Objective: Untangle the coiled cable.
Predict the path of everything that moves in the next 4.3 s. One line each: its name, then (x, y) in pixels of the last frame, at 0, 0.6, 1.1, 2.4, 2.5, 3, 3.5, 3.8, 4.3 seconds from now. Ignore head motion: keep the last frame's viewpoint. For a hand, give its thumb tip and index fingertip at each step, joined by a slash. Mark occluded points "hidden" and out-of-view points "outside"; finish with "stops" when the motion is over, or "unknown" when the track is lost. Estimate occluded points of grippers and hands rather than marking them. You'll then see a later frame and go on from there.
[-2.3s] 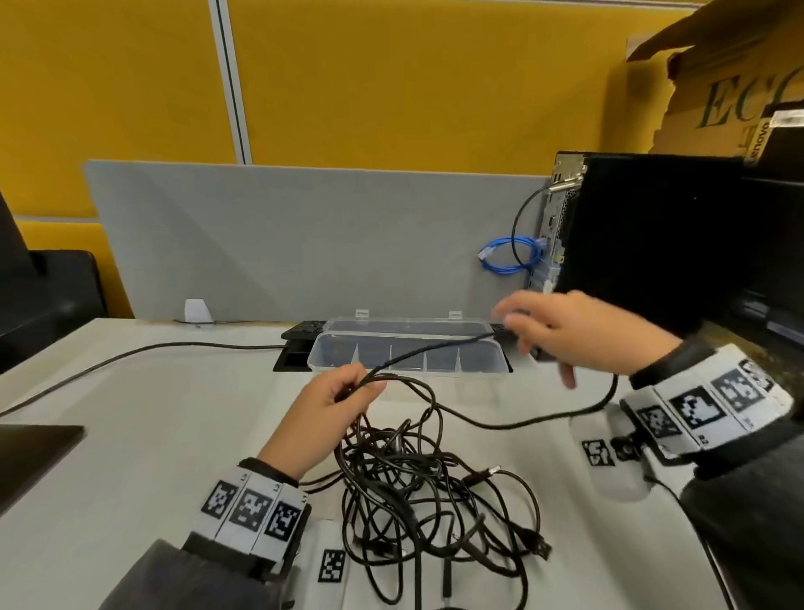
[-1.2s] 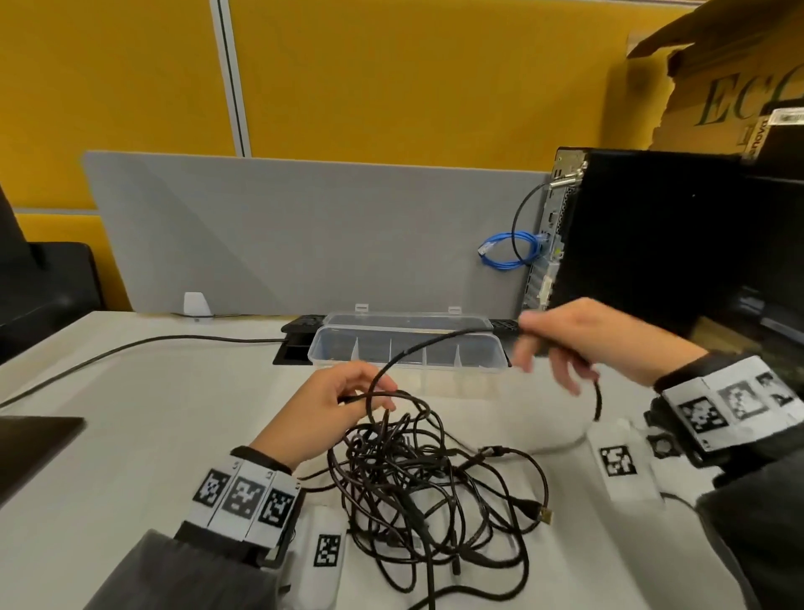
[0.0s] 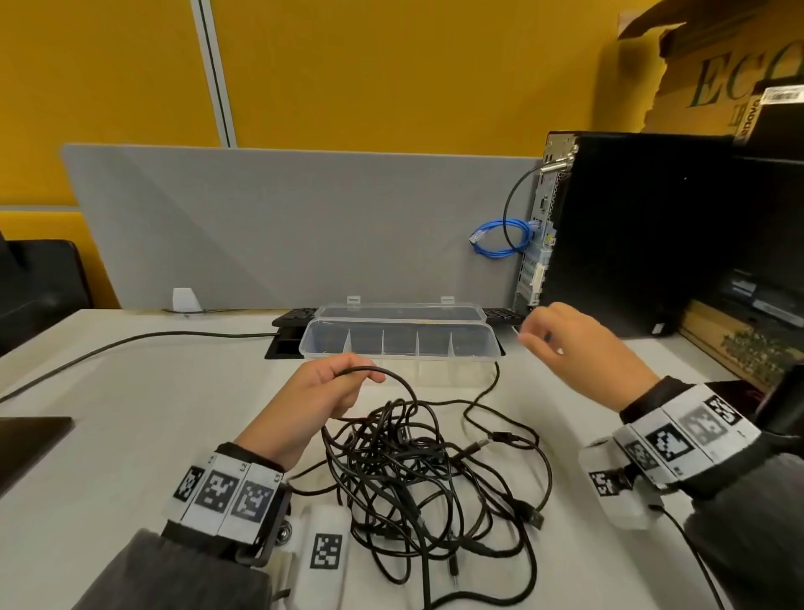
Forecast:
tangled bundle of black cables: (412, 478) (404, 472) (418, 470) (402, 469) (401, 469) (403, 481) (379, 455) (374, 450) (379, 434)
left hand: (361, 369)/(386, 379) (365, 391)/(387, 361) (421, 395)/(430, 404) (385, 376)/(382, 392) (385, 371)/(381, 385) (434, 428)/(417, 377) (380, 411)/(358, 407) (363, 400)/(350, 401) (357, 382)/(350, 389)
right hand: (514, 333)/(518, 336) (435, 462)/(449, 449) (662, 163)/(657, 183) (538, 310)/(530, 308) (502, 327)/(487, 323) (448, 296)/(446, 314) (585, 338)/(589, 343) (538, 360)/(550, 347) (489, 349)/(510, 379)

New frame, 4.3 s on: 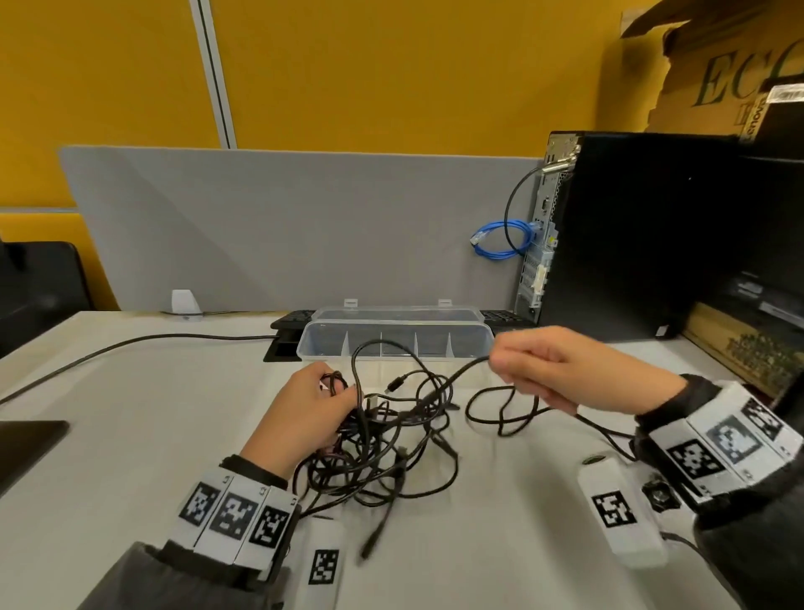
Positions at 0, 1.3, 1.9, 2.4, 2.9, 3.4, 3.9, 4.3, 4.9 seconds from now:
tangled bundle of black cables: (377, 440) (464, 395) (454, 404) (452, 418) (459, 422) (453, 411) (452, 414) (436, 411) (423, 417)
left hand: (355, 387)/(348, 394) (399, 373)/(369, 383) (396, 367)/(384, 368) (399, 368)/(400, 354) (417, 425)/(428, 407) (404, 402)/(393, 396) (411, 418)/(407, 421) (403, 415)/(402, 398) (372, 396)/(371, 394)
right hand: (489, 354)/(510, 385) (638, 231)/(618, 245) (537, 300)/(547, 251) (473, 340)/(478, 370) (481, 353)/(475, 370) (497, 348)/(494, 368) (486, 349)/(482, 371) (477, 371)/(476, 378) (466, 383)/(473, 385)

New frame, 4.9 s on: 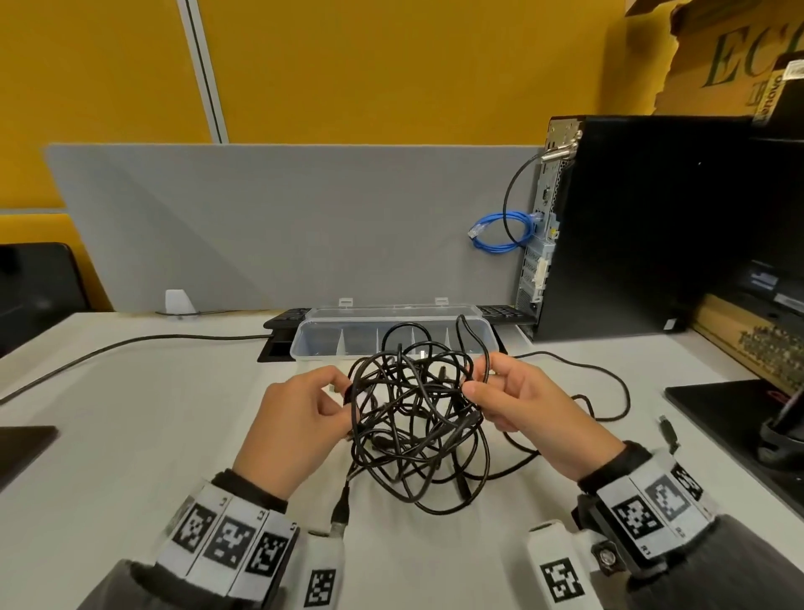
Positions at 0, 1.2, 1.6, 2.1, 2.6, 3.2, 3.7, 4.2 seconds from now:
tangled bundle of black cables: (415, 421) (413, 430) (408, 438) (413, 450) (414, 433) (406, 401) (394, 426) (419, 437)
left hand: (362, 399)/(360, 398) (363, 368)/(369, 362) (358, 370)/(371, 365) (368, 387)/(374, 372) (348, 379)/(363, 361) (316, 359)/(335, 342) (300, 329)/(322, 311) (380, 316)/(392, 310)
right hand: (460, 384)/(468, 387) (467, 385)/(471, 417) (444, 393)/(438, 407) (455, 372)/(461, 404) (480, 354)/(474, 396) (591, 296)/(587, 302) (580, 346)/(586, 339) (417, 269)/(435, 303)

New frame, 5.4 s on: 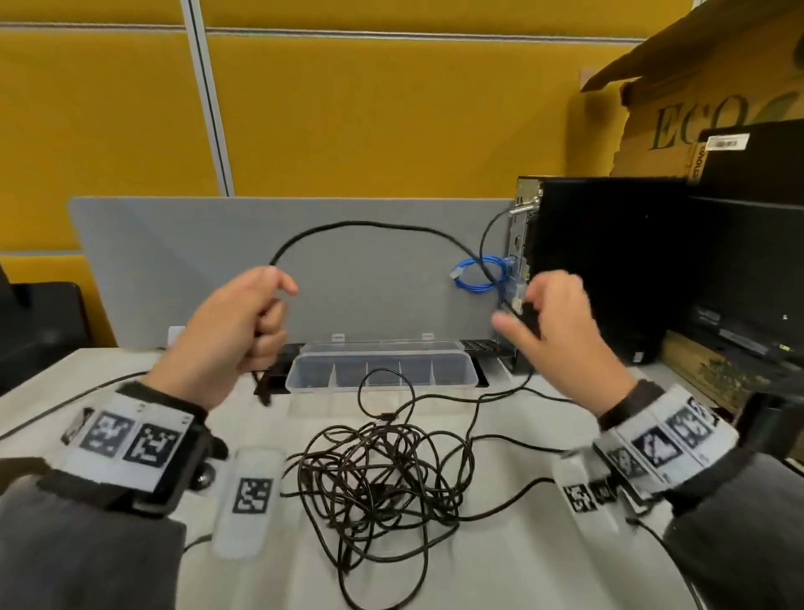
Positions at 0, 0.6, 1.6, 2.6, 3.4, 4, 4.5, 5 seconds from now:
tangled bundle of black cables: (379, 480) (382, 492) (351, 466) (358, 464) (362, 470) (342, 476) (354, 496) (376, 435)
single black cable: hidden hidden (554, 401) (530, 438) (568, 431) (573, 401) (527, 413) (527, 413)
left hand: (276, 271)/(290, 292) (446, 478)/(452, 394) (361, 437)/(350, 434) (368, 422)/(365, 423) (359, 443)/(350, 437) (335, 429)/(322, 400) (354, 461)/(360, 427) (325, 439)/(310, 410)
right hand: (492, 312)/(516, 300) (446, 487)/(472, 490) (611, 266)/(607, 280) (469, 346)/(474, 289) (654, 343)/(642, 336) (545, 429)/(533, 426) (389, 464)/(376, 443) (457, 412)/(461, 407)

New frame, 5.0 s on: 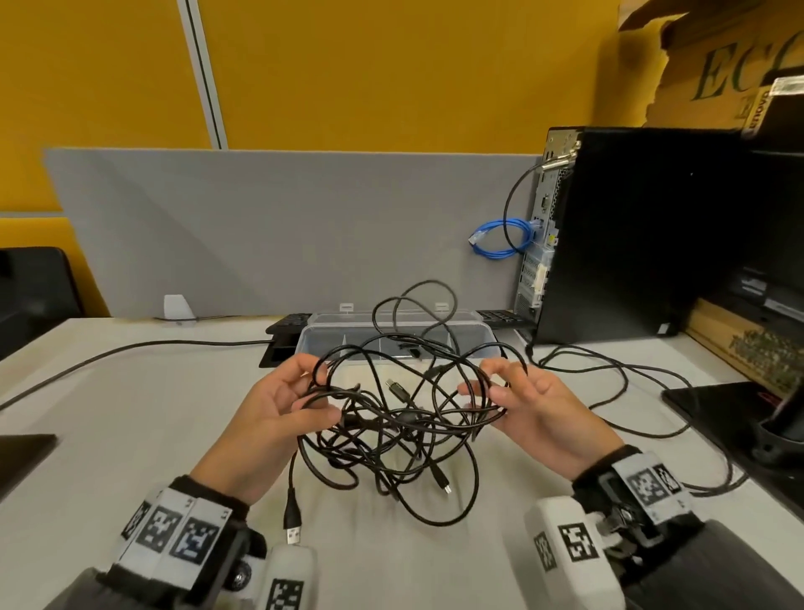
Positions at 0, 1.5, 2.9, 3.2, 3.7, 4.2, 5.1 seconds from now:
tangled bundle of black cables: (402, 415) (393, 453) (372, 454) (374, 456) (374, 460) (374, 437) (390, 457)
left hand: (345, 419)/(329, 388) (357, 382)/(375, 365) (295, 367)/(297, 375) (302, 379)/(282, 339) (380, 437)/(380, 445) (276, 339)/(287, 355) (320, 347)/(331, 388)
right hand: (495, 391)/(494, 384) (426, 412)/(428, 421) (592, 345)/(574, 353) (515, 412)/(509, 384) (447, 398)/(441, 400) (444, 397)/(467, 419) (429, 401)/(459, 420)

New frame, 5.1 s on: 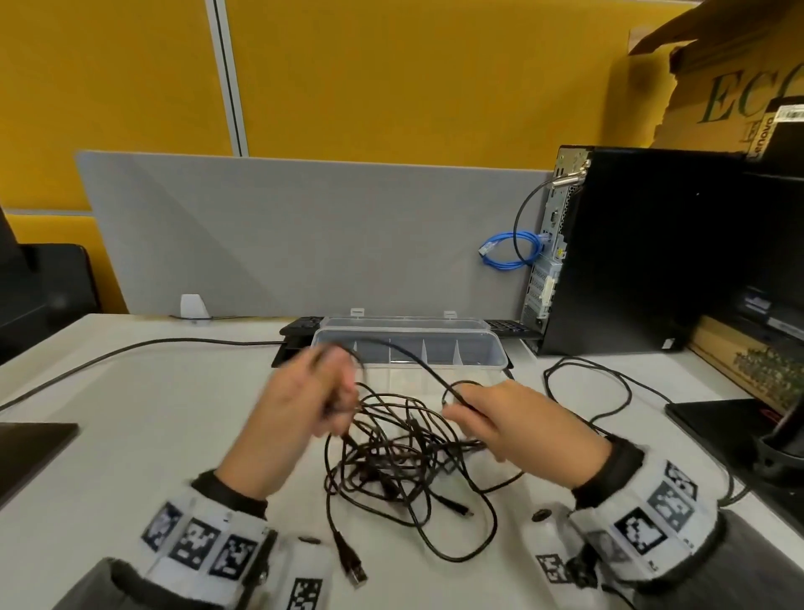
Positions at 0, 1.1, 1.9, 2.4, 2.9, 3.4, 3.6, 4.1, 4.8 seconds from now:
tangled bundle of black cables: (402, 455) (427, 460) (425, 459) (420, 448) (423, 455) (411, 449) (415, 450) (433, 449) (407, 460)
left hand: (341, 346)/(350, 386) (315, 249)/(322, 287) (356, 366)/(324, 350) (411, 383)/(428, 404) (414, 403)/(427, 407) (403, 402)/(417, 405) (404, 397)/(419, 398) (427, 441)/(438, 412) (394, 428)/(413, 406)
right hand: (440, 403)/(469, 423) (492, 412)/(512, 435) (470, 390)/(470, 405) (684, 267)/(660, 271) (477, 349)/(483, 382) (659, 307)/(657, 296) (450, 380)/(451, 317) (546, 284)/(532, 316) (542, 401)/(543, 427)

